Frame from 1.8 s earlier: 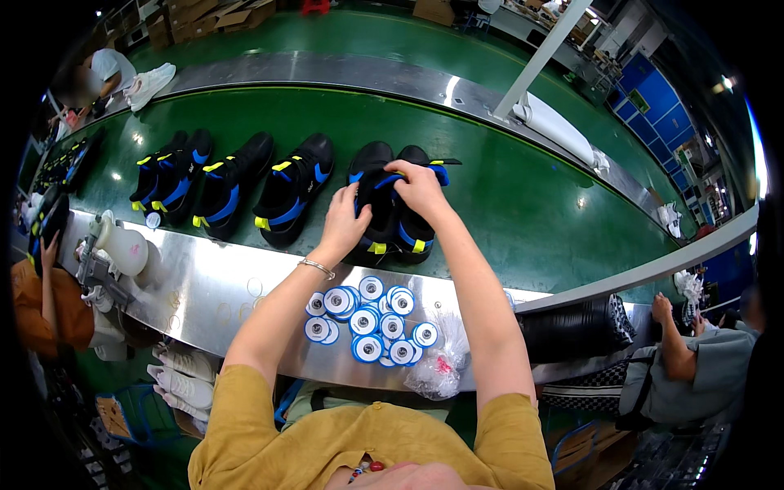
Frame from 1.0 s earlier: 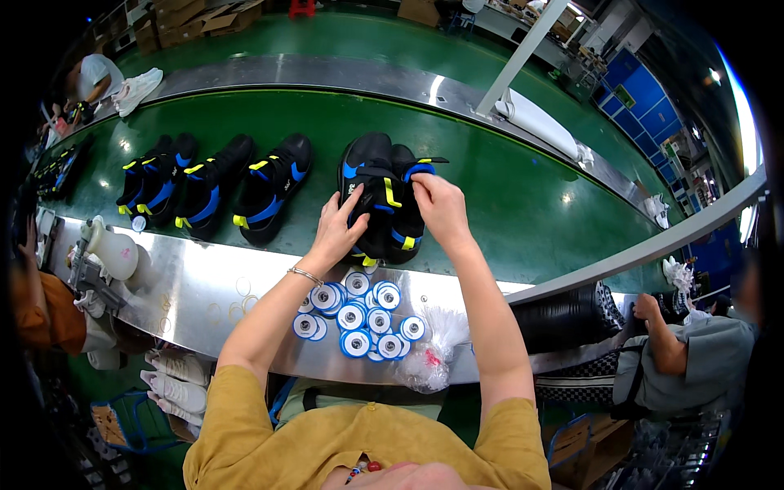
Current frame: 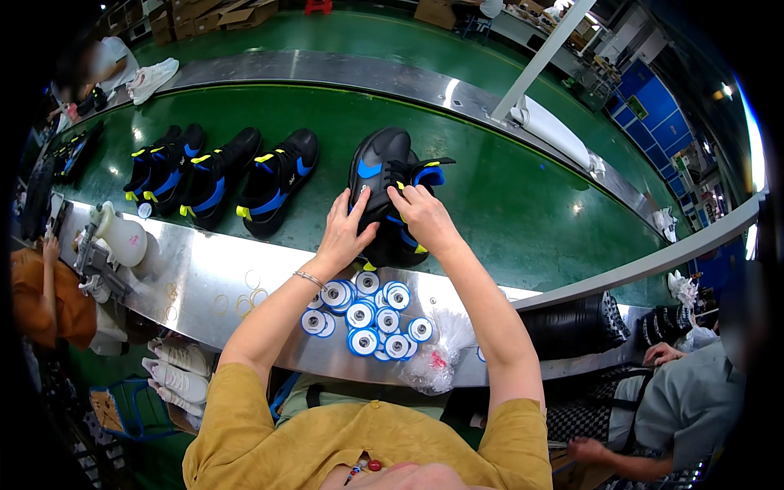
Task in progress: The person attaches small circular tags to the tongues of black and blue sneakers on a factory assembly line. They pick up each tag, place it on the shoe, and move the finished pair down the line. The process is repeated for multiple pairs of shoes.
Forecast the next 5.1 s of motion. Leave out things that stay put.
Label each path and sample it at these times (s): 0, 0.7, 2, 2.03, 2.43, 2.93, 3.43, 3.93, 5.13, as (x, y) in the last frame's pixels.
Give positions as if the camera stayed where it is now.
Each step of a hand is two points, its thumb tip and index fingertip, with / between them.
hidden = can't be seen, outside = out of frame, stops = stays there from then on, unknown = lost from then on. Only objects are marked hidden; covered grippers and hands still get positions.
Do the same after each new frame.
black and blue sneaker: (376, 192) (372, 190) (276, 186) stops
black and blue sneaker: (414, 208) (414, 208) (403, 204) (403, 203) (416, 200) (412, 201) (405, 201) (395, 200) (378, 188)
left hand: (372, 226)/(366, 189) (369, 224)/(361, 189) (382, 200)/(382, 174) (382, 201)/(382, 174) (392, 206)/(395, 174) (389, 202)/(403, 185) (380, 205)/(386, 202) (371, 203)/(369, 192) (342, 213)/(351, 201)
right hand: (407, 209)/(390, 188) (376, 201)/(380, 193) (416, 201)/(409, 198) (415, 201)/(408, 201) (416, 177)/(426, 166) (425, 196)/(415, 189) (409, 195)/(403, 183) (402, 189)/(399, 178) (400, 181)/(398, 175)

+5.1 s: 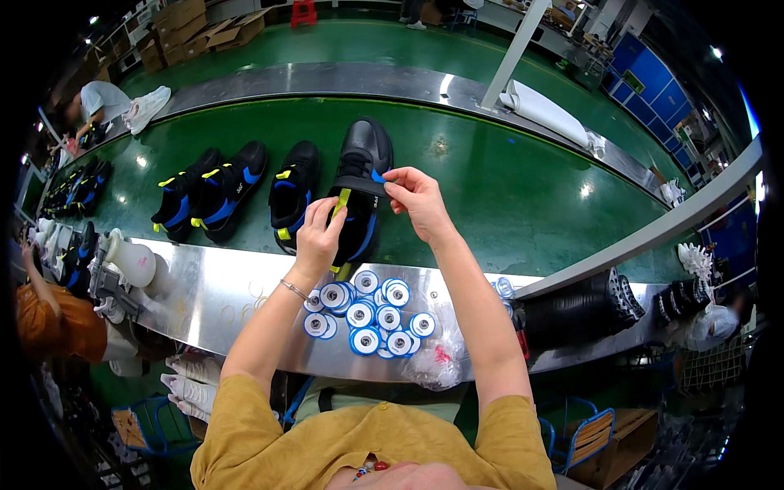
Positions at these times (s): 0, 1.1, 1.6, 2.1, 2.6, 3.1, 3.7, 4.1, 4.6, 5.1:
black and blue sneaker: (360, 191) (338, 193) (329, 224) stops
thin clear plastic tag fastener: hidden hidden hidden hidden hidden (430, 292) (501, 278) (538, 258) (459, 330) hidden
left hand: (336, 220)/(343, 207) (320, 223)/(322, 211) (321, 200)/(312, 181) (341, 309)/(340, 295) (414, 356)/(418, 346) (440, 368)/(444, 348) (452, 367)/(457, 342) (451, 367)/(456, 344) (449, 375)/(450, 351) (444, 378)/(446, 356)
right hand: (386, 182)/(385, 177) (357, 221)/(358, 219) (427, 231)/(428, 230) (486, 307)/(485, 303) (444, 291)/(450, 289) (425, 307)/(423, 304) (489, 282)/(482, 273) (524, 260)/(517, 251) (462, 331)/(460, 328) (487, 290)/(485, 287)

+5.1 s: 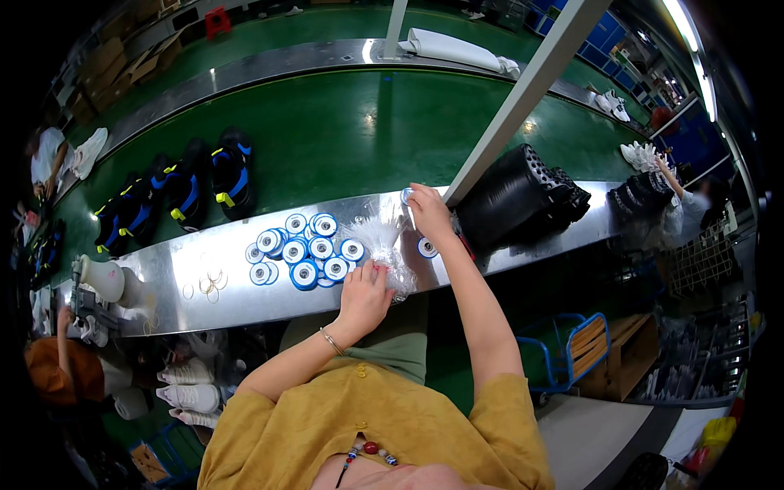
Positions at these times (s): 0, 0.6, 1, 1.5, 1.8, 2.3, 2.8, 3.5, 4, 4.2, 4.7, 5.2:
left hand: (391, 291)/(385, 269) (394, 287)/(387, 264) (392, 287)/(383, 264) (395, 287)/(385, 263) (396, 285)/(388, 263) (402, 282)/(395, 259) (356, 261)/(352, 251) (344, 242)/(335, 250) (335, 248)/(329, 249) (332, 247)/(329, 243) (348, 251)/(349, 250) (337, 255)/(337, 254)
right hand: (411, 200)/(410, 198) (423, 208)/(423, 206) (420, 216)/(421, 215) (424, 241)/(422, 239) (434, 239)/(432, 237) (434, 240)/(432, 236) (406, 267)/(402, 260) (416, 270)/(416, 263) (418, 269)/(416, 264) (421, 271)/(419, 265) (365, 258)/(366, 259) (344, 259)/(352, 266)

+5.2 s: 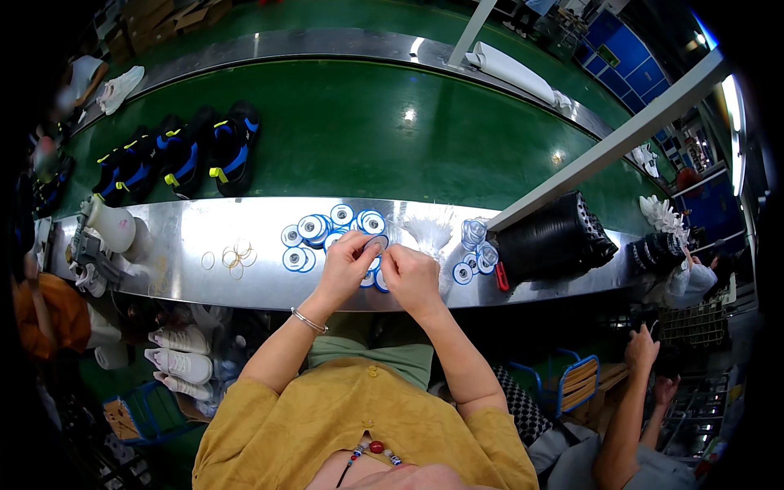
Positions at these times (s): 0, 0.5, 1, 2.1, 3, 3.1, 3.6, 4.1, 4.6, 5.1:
round blue and white tag: (376, 245) (367, 247) (374, 246) (433, 253) (434, 254) (434, 254) (433, 254) (435, 254) (443, 258) (453, 266)
left hand: (379, 248)/(377, 247) (368, 249)/(369, 245) (373, 243)/(374, 253) (389, 276)/(390, 246) (389, 276)/(396, 252) (389, 273)/(396, 248) (371, 244)/(364, 216) (388, 240)/(380, 222) (335, 235)/(334, 223) (344, 250)/(348, 224)
right hand: (386, 254)/(392, 262) (376, 253)/(379, 256) (379, 253)/(381, 254) (436, 247)/(438, 249) (437, 247)/(437, 250) (437, 246)/(437, 250) (437, 246)/(437, 248) (437, 247)/(438, 248) (444, 253)/(445, 256) (458, 261)/(457, 265)

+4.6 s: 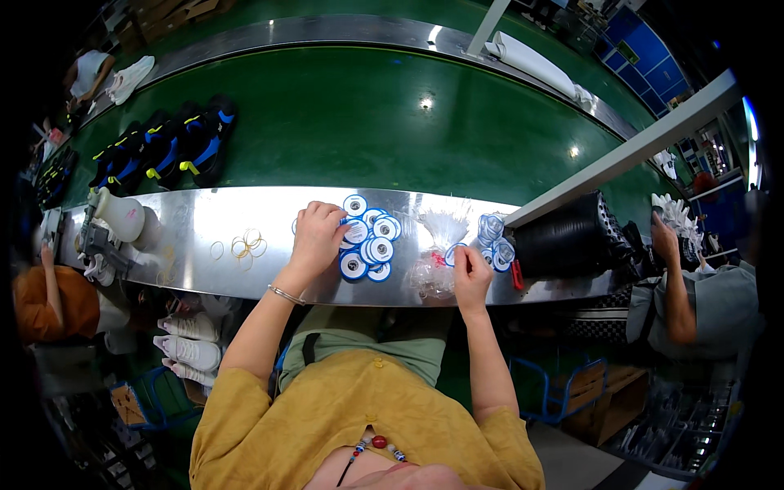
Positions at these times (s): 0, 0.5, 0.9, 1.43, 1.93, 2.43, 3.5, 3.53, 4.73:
left hand: (345, 228)/(345, 216) (355, 244)/(359, 217) (334, 225)/(335, 219) (351, 251)/(359, 236) (392, 265)/(392, 234) (360, 235)/(336, 208) (356, 233)/(350, 213) (358, 234)/(351, 212) (318, 223)/(309, 204)
right hand: (458, 250)/(458, 252) (472, 258)/(470, 261) stops

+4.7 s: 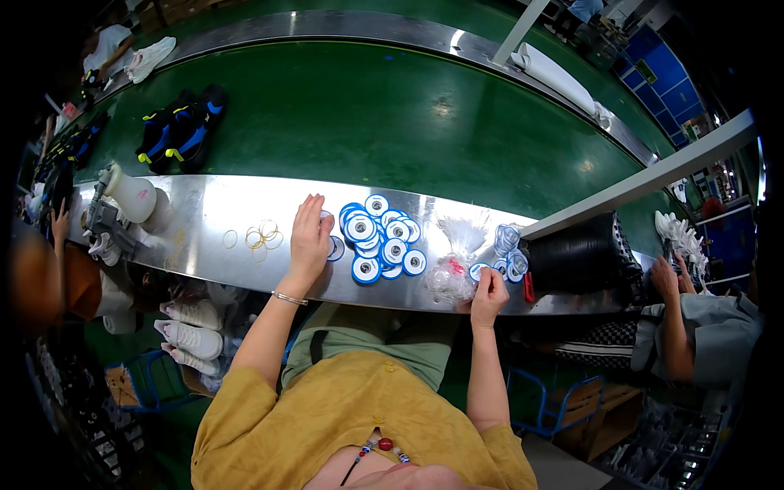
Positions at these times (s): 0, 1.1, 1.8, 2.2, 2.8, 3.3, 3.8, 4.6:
left hand: (336, 221)/(328, 202) (425, 268)/(421, 231) (402, 232)/(400, 217) (401, 230)/(396, 212) (405, 220)/(390, 200) (404, 221)/(400, 208) (382, 230)/(365, 204) (408, 223)/(402, 209)

